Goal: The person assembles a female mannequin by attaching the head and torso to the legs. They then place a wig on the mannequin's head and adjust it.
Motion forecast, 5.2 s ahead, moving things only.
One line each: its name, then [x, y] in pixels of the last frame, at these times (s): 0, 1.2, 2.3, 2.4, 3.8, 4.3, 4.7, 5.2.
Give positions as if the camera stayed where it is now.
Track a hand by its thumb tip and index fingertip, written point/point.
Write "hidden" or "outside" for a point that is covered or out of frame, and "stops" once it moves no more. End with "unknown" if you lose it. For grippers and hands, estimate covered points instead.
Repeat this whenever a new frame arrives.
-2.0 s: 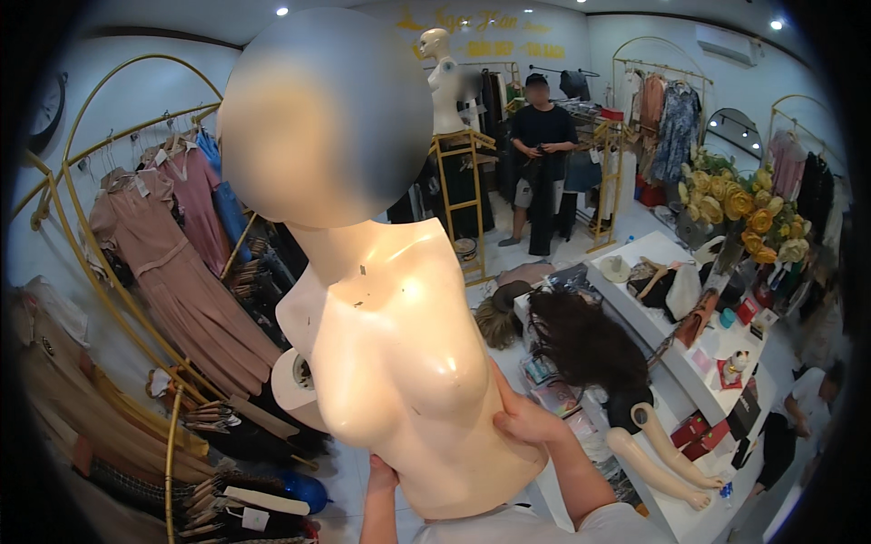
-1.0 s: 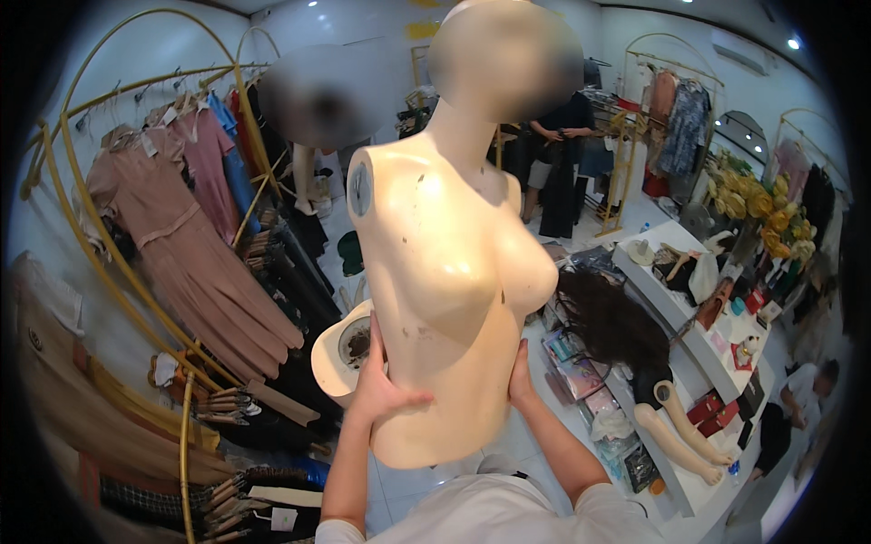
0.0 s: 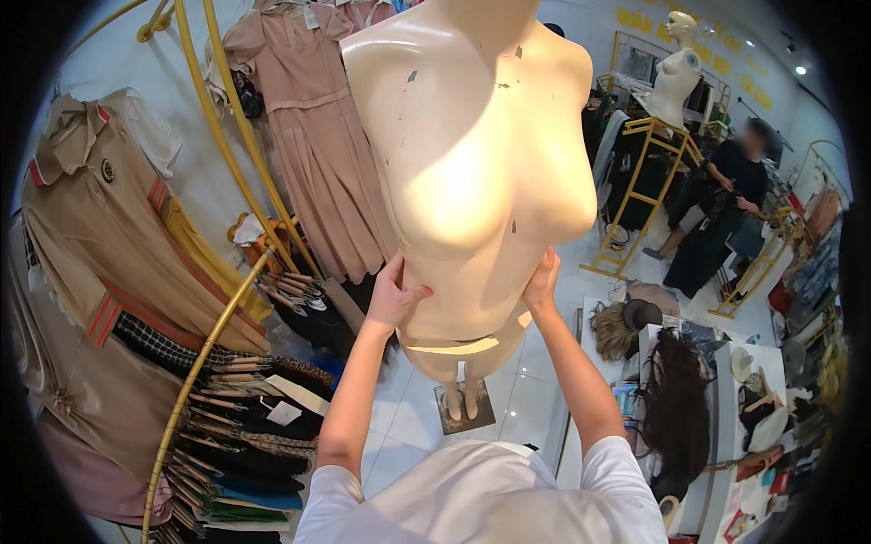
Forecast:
beige female mannequin torso with head: [483, 170] [467, 185] [439, 187] [443, 185] [468, 197] [473, 209] stops
left hand: [436, 294]/[420, 245] [385, 300]/[397, 293] [363, 307]/[381, 298] [365, 305]/[382, 297] [385, 292]/[405, 282] [390, 293]/[407, 284] [397, 300]/[405, 289] [431, 361]/[384, 312]
right hand: [551, 247]/[522, 247] [539, 289]/[527, 277] [524, 306]/[519, 290] [525, 305]/[520, 289] [531, 316]/[535, 302] [519, 327]/[533, 311] [510, 377]/[521, 371] outside

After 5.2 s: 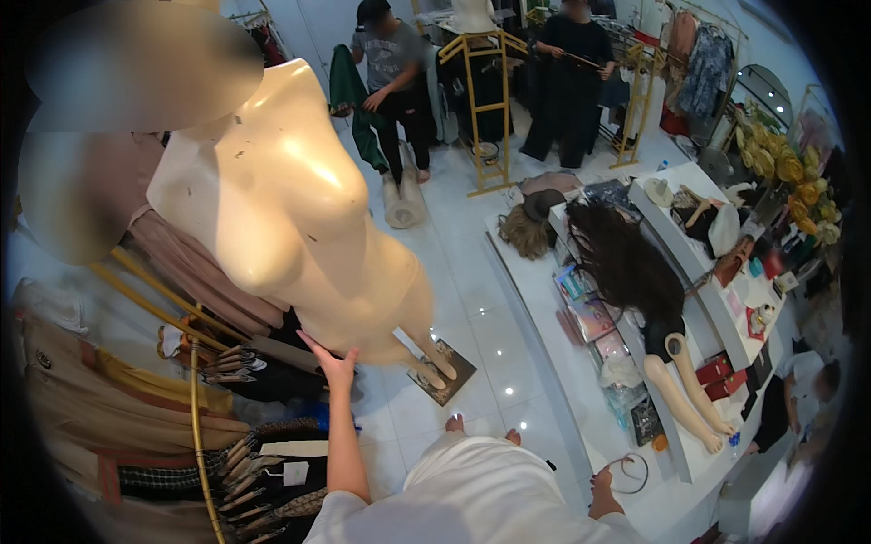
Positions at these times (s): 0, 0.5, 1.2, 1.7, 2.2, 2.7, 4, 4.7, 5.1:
left hand: [358, 350]/[299, 335] [352, 338]/[300, 330] [355, 339]/[303, 311] [359, 340]/[308, 313] [358, 337]/[309, 310] [358, 341]/[306, 314] [360, 339]/[316, 313] [356, 340]/[310, 321] [352, 341]/[309, 326]
right hand: [607, 460]/[596, 469] [551, 438]/[547, 442] [501, 367]/[497, 368] [436, 278]/[442, 255] [423, 270]/[423, 245] [437, 266]/[423, 250] [475, 412]/[479, 400] [503, 492]/[506, 486] [509, 503]/[509, 500]

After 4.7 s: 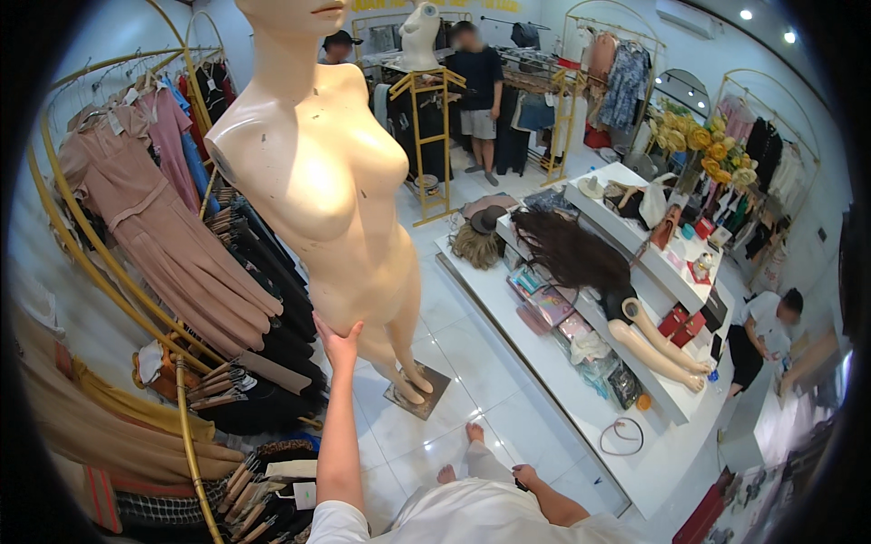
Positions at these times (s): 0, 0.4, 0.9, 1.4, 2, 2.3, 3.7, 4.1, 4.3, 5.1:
left hand: [362, 324]/[314, 312] [359, 324]/[315, 315] [415, 398]/[394, 391] [496, 482]/[492, 478] [483, 473]/[479, 474] [479, 474]/[474, 474] [485, 470]/[480, 470] [528, 444]/[523, 443] [542, 439]/[538, 437] [517, 441]/[512, 441]
right hand: [515, 474]/[515, 469] [524, 482]/[522, 481] [536, 492]/[539, 487] [568, 502]/[564, 499] [562, 480]/[563, 480] [561, 469]/[562, 469] [557, 492]/[556, 493] [563, 498]/[559, 500] [562, 492]/[559, 494] [557, 486]/[555, 490]

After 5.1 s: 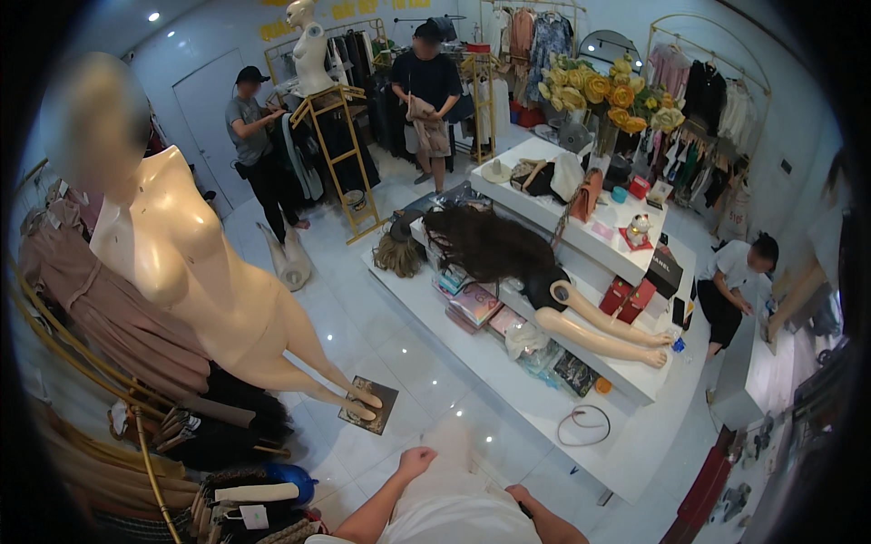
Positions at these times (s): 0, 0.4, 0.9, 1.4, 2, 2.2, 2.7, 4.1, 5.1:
left hand: [435, 455]/[433, 455] [419, 473]/[418, 477] [413, 470]/[412, 477] [412, 459]/[411, 466] [412, 454]/[415, 460] [409, 454]/[412, 459] [401, 467]/[402, 474] [370, 482]/[369, 483] [414, 428]/[413, 428]
right hand: [502, 492]/[503, 495] [499, 493]/[499, 494] [475, 454]/[483, 458] [465, 443]/[474, 446] [472, 442]/[480, 443] [470, 441]/[478, 442] [464, 444]/[471, 445] [492, 448]/[495, 449] [502, 455]/[506, 455]

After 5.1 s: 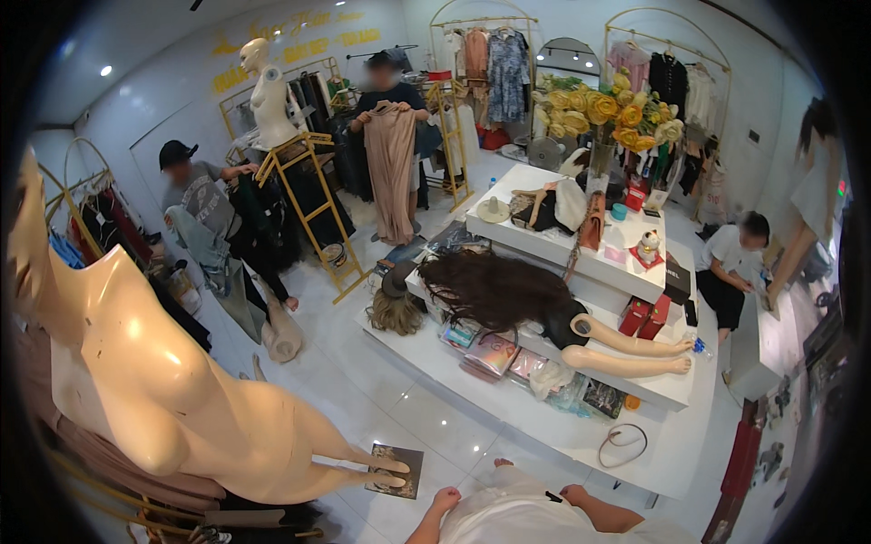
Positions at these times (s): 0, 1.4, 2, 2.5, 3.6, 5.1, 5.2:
left hand: [460, 496]/[459, 495] [457, 475]/[456, 475] [434, 476]/[434, 477] [398, 415]/[397, 416] [453, 450]/[453, 450] [530, 515]/[529, 515] [521, 523]/[520, 523]
right hand: [557, 498]/[559, 497] [567, 448]/[567, 449] [533, 429]/[533, 430] [496, 399]/[495, 399] [548, 419]/[548, 419] [656, 498]/[653, 499] [652, 492]/[649, 492]

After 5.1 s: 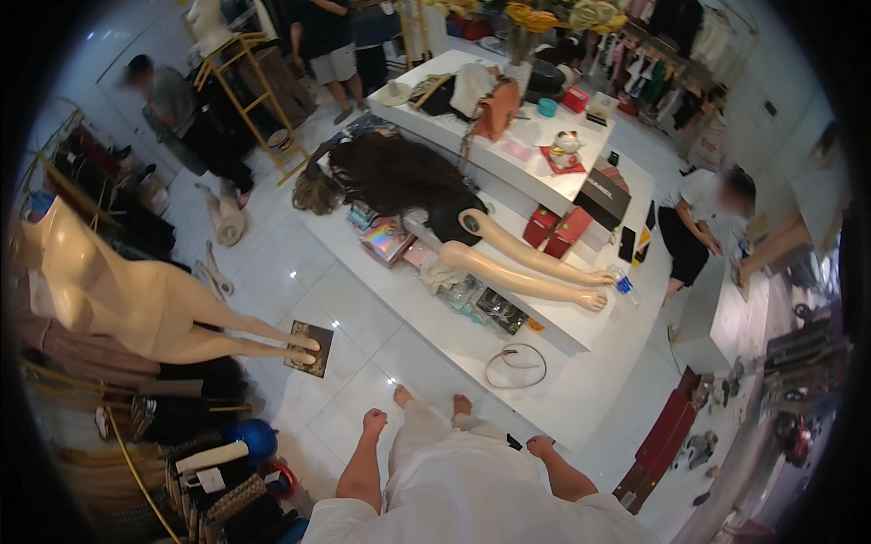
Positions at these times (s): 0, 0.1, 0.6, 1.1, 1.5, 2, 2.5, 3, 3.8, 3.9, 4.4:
left hand: [385, 414]/[385, 414] [375, 419]/[375, 419] [368, 424]/[367, 423] [336, 420]/[335, 421] [330, 449]/[329, 449] [134, 348]/[115, 368] [90, 298]/[72, 345] [87, 297]/[62, 334] [72, 303]/[63, 309] stops
right hand: [527, 443]/[526, 443] [525, 434]/[523, 433] [490, 383]/[488, 380] [456, 372]/[458, 372] [403, 354]/[403, 353] [202, 285]/[189, 265] [98, 288]/[97, 232] [91, 283]/[88, 230] [79, 280]/[63, 237] [77, 280]/[64, 234] [78, 280]/[68, 253]

